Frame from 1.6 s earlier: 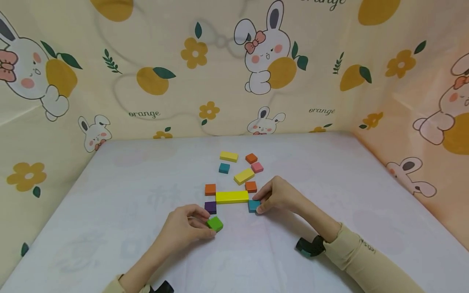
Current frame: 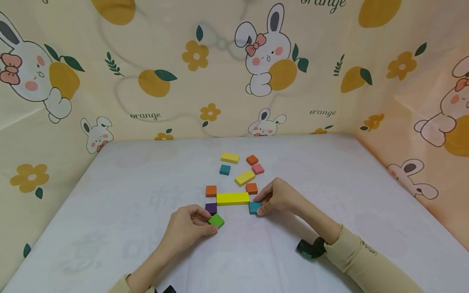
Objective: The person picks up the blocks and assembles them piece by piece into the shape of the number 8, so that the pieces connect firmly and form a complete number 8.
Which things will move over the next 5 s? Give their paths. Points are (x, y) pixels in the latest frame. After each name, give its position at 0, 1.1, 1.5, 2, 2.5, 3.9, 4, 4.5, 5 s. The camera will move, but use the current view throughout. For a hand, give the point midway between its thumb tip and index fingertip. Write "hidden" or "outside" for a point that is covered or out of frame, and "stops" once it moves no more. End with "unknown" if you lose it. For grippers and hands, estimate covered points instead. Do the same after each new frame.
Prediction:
left hand: (218, 223) (217, 222) (208, 208) (212, 207) stops

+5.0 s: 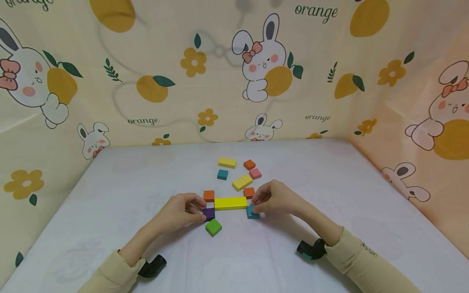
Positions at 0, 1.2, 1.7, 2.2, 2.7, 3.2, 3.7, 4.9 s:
right hand: (257, 206) (260, 169) stops

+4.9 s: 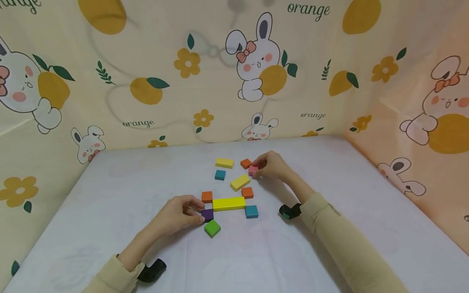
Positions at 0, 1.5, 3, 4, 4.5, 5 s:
pink square block: (254, 171) (248, 210) (247, 225) stops
right hand: (256, 170) (250, 212) (252, 222) (253, 227) (252, 226) (254, 213)

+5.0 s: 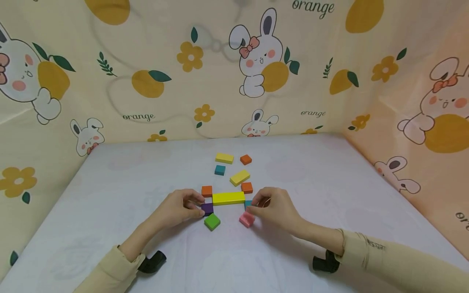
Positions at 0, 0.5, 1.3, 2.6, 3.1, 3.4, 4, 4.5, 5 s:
pale yellow rectangular block: (240, 177) (240, 177) (240, 177) (239, 177) (239, 177) (239, 177) (238, 173) (237, 173) (236, 187)
right hand: (254, 208) (245, 185) (249, 169) (246, 173) (247, 173) (247, 173) (245, 171) (246, 172) (245, 186)

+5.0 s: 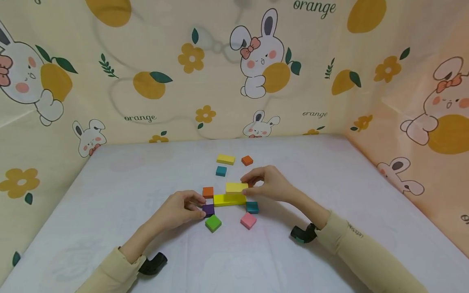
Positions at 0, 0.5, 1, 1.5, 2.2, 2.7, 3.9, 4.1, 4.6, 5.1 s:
pale yellow rectangular block: (237, 188) (236, 212) (232, 221) (232, 227) stops
left hand: (210, 209) (209, 209) (210, 208) (210, 209) (210, 208) (209, 209) (217, 221) stops
right hand: (246, 188) (245, 211) (241, 218) (240, 223) (238, 228) stops

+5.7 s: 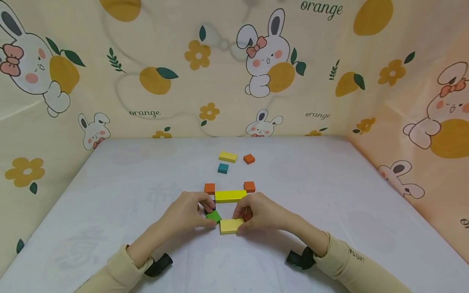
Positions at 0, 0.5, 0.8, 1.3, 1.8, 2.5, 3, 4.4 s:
left hand: (220, 217) (227, 219) (229, 222) (230, 223) (230, 224) (231, 225) (231, 225) (226, 214)
right hand: (240, 226) (250, 205) (256, 202) (256, 213) (255, 219) stops

